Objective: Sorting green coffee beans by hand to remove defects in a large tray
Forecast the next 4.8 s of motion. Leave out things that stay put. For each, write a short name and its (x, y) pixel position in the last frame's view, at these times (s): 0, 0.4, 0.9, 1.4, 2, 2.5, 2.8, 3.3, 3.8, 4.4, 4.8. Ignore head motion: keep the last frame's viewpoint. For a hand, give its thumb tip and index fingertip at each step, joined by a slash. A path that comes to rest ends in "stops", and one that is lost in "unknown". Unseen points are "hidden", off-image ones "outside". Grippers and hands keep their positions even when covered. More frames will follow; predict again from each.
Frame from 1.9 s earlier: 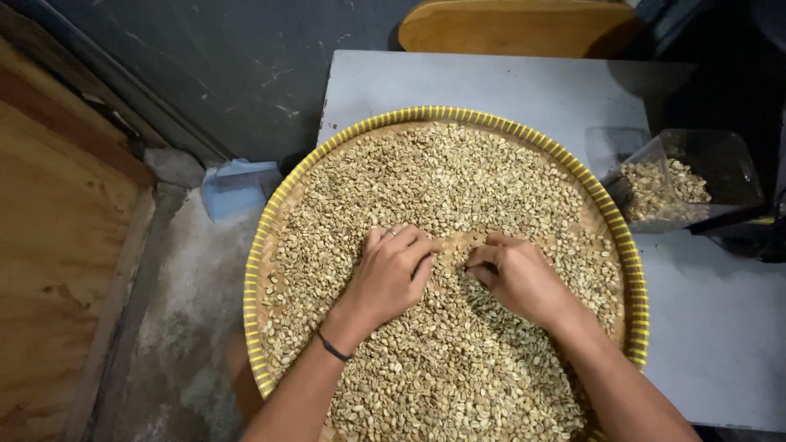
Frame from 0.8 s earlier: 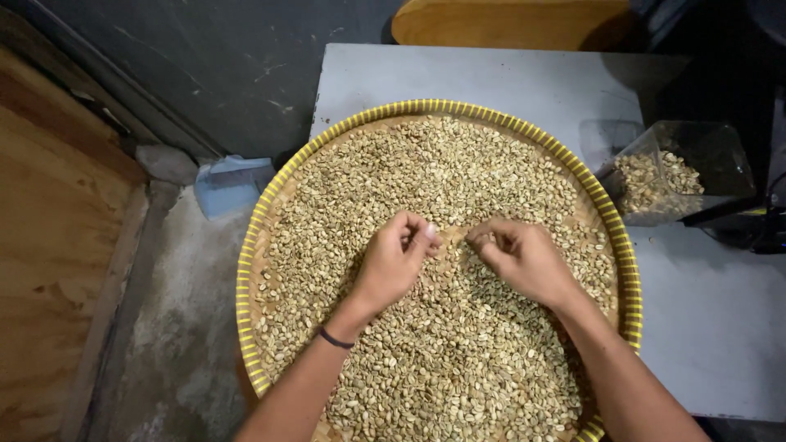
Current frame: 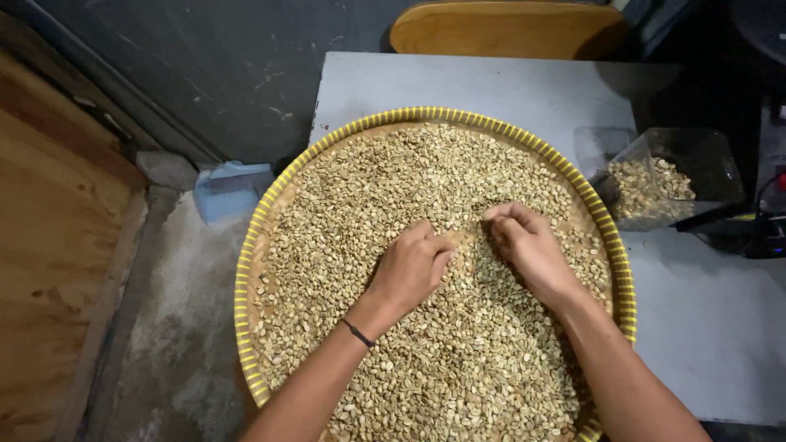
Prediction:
small handful of green coffee beans: hidden hidden hidden hidden hidden hidden (375, 236) (386, 249) (390, 254) (385, 256) (382, 257)
left hand: (446, 259)/(449, 259) (406, 218)/(419, 228) (419, 242)/(427, 237) (408, 236)/(415, 240) (404, 255)/(409, 251) (385, 222)/(389, 228) (379, 217)/(380, 220) (392, 258)/(398, 259) (401, 263)/(403, 269) (409, 278)/(418, 276) (391, 233)/(400, 247)
right hand: (499, 220)/(484, 221) (467, 241)/(463, 236) (490, 217)/(478, 228) (482, 239)/(474, 245) (454, 268)/(450, 266) (442, 256)/(440, 254) (407, 273)/(400, 269) (459, 232)/(454, 243) (422, 295)/(420, 291) (454, 273)/(440, 266) (437, 272)/(431, 274)

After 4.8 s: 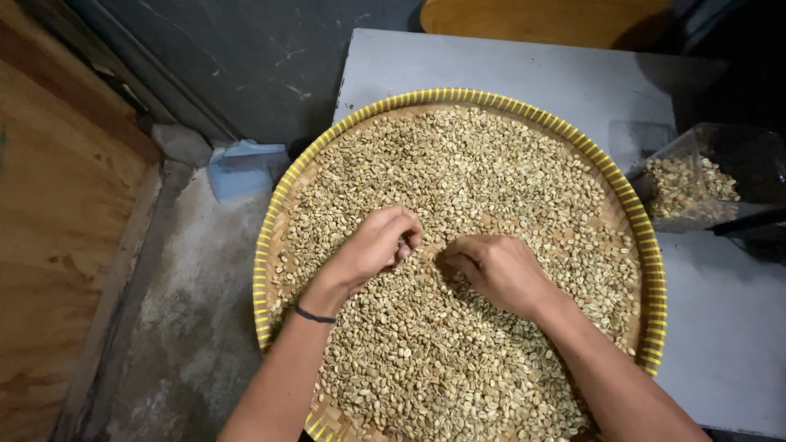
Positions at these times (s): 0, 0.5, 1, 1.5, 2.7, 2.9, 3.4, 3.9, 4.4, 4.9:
small handful of green coffee beans: (402, 246) (408, 254) (404, 248) (417, 262) (426, 260) hidden hidden hidden hidden hidden
left hand: (412, 221)/(420, 236) (415, 261)/(421, 265) (412, 231)/(420, 232) (427, 273)/(434, 275) (436, 282)/(446, 275) (436, 286)/(439, 287) (449, 286)/(453, 289) (454, 291)/(463, 292) (450, 253)/(448, 266) (438, 235)/(443, 249)
right hand: (457, 264)/(450, 266) (466, 244)/(451, 244) (470, 249)/(468, 249) (476, 261)/(460, 259) (492, 253)/(488, 248) (504, 248)/(503, 243) (474, 303)/(473, 298) (496, 265)/(485, 257) (475, 295)/(469, 296) (488, 290)/(469, 285)

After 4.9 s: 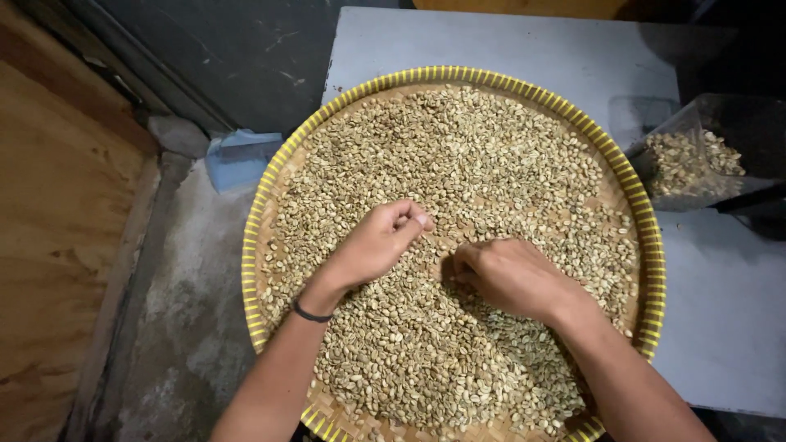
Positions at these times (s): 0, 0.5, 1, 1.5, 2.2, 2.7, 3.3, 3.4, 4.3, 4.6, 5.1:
left hand: (427, 217)/(432, 231) (422, 258)/(418, 261) (404, 204)/(412, 196) (407, 229)/(417, 227) (412, 251)/(416, 253) (403, 202)/(411, 206) (414, 251)/(418, 248) (414, 247)/(416, 251) (446, 252)/(449, 252) (492, 279)/(498, 271) (494, 270)/(504, 265)
right hand: (481, 273)/(462, 268) (490, 238)/(484, 240) (464, 240)/(482, 268) (436, 262)/(426, 259) (476, 229)/(462, 225) (438, 257)/(432, 254) (490, 215)/(483, 214) (491, 219)/(474, 228) (517, 274)/(511, 272) (515, 246)/(509, 253) (534, 268)/(521, 270)

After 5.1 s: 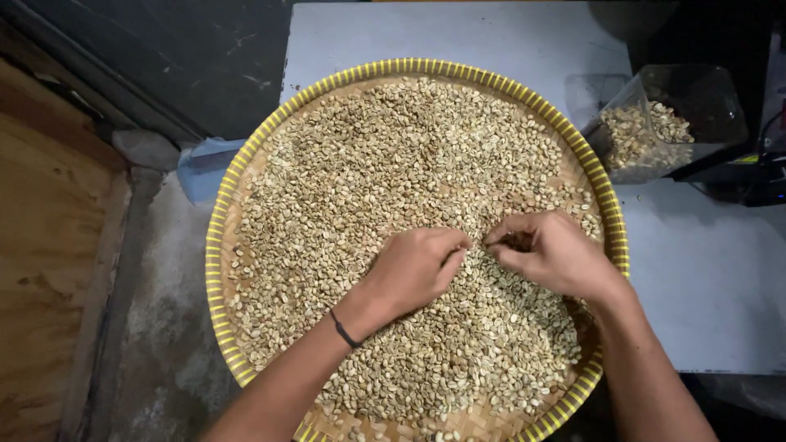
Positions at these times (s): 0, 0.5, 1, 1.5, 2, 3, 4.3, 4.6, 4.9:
left hand: (459, 259)/(470, 252) (480, 264)/(482, 259) (482, 267)/(488, 266) (489, 284)/(494, 279) (449, 252)/(459, 250) (444, 260)/(457, 253) (434, 244)/(428, 250) (412, 199)/(424, 213) (425, 215)/(425, 222)
right hand: (499, 253)/(487, 256) (523, 228)/(520, 225) (514, 246)/(504, 245) (514, 267)/(506, 269) (539, 247)/(518, 254) (511, 272)/(502, 275) (489, 262)/(487, 265) (507, 224)/(508, 229) (501, 270)/(493, 274)

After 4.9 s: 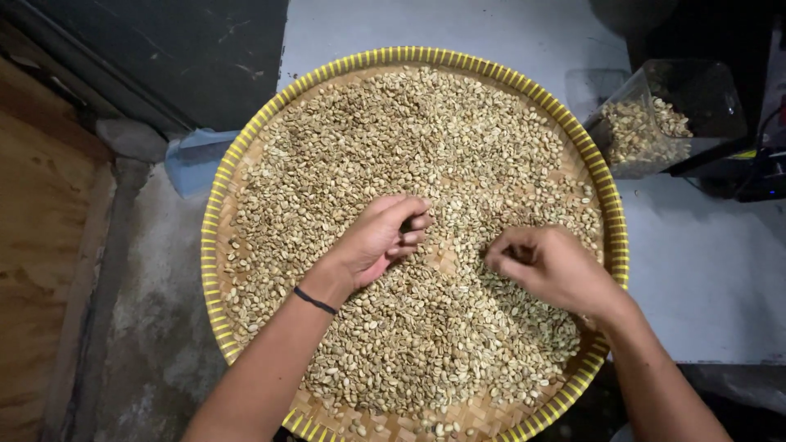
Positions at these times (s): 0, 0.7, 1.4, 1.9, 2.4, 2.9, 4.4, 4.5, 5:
small handful of green coffee beans: (407, 228) (398, 236) hidden hidden hidden (381, 233) hidden hidden (377, 235)
left hand: (427, 207)/(426, 214) (409, 255)/(417, 250) (400, 203)/(406, 207) (399, 213)/(404, 215) (387, 196)/(396, 208) (389, 250)/(399, 241) (373, 209)/(380, 226) (379, 228)/(383, 236) (384, 254)/(393, 243)
right hand: (502, 263)/(494, 266) (470, 252)/(465, 246) (452, 219)/(446, 221) (433, 246)/(421, 242) (430, 247)/(431, 242) (458, 221)/(436, 227) (424, 227)/(414, 217) (422, 239)/(408, 230) (428, 241)/(414, 232)

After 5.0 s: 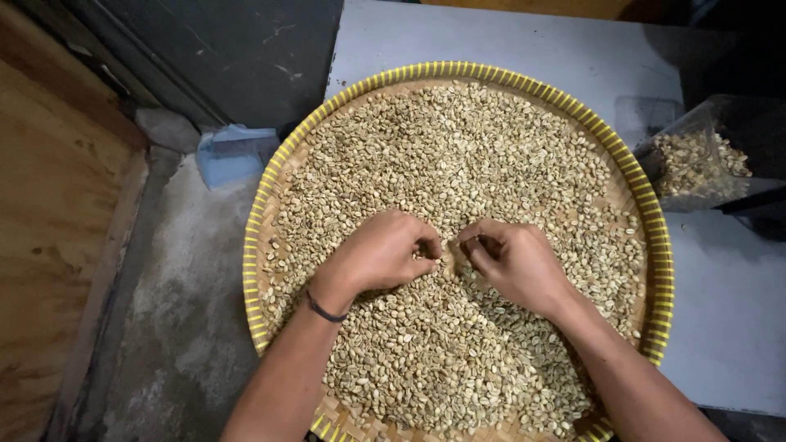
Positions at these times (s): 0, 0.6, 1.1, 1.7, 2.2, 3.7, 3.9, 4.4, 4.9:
left hand: (428, 270)/(436, 260) (426, 209)/(433, 215) (427, 260)/(433, 256) (430, 262)/(435, 262) (427, 244)/(432, 242) (419, 227)/(418, 228) (418, 224)/(415, 222) (416, 219)/(425, 221) (425, 275)/(433, 270)
right hand: (470, 260)/(456, 250) (464, 276)/(456, 271) (485, 250)/(485, 251) (472, 259)/(464, 248) (480, 271)/(471, 263) (498, 231)/(466, 211) (513, 226)/(482, 213) (438, 271)/(429, 266) (481, 228)/(482, 232)

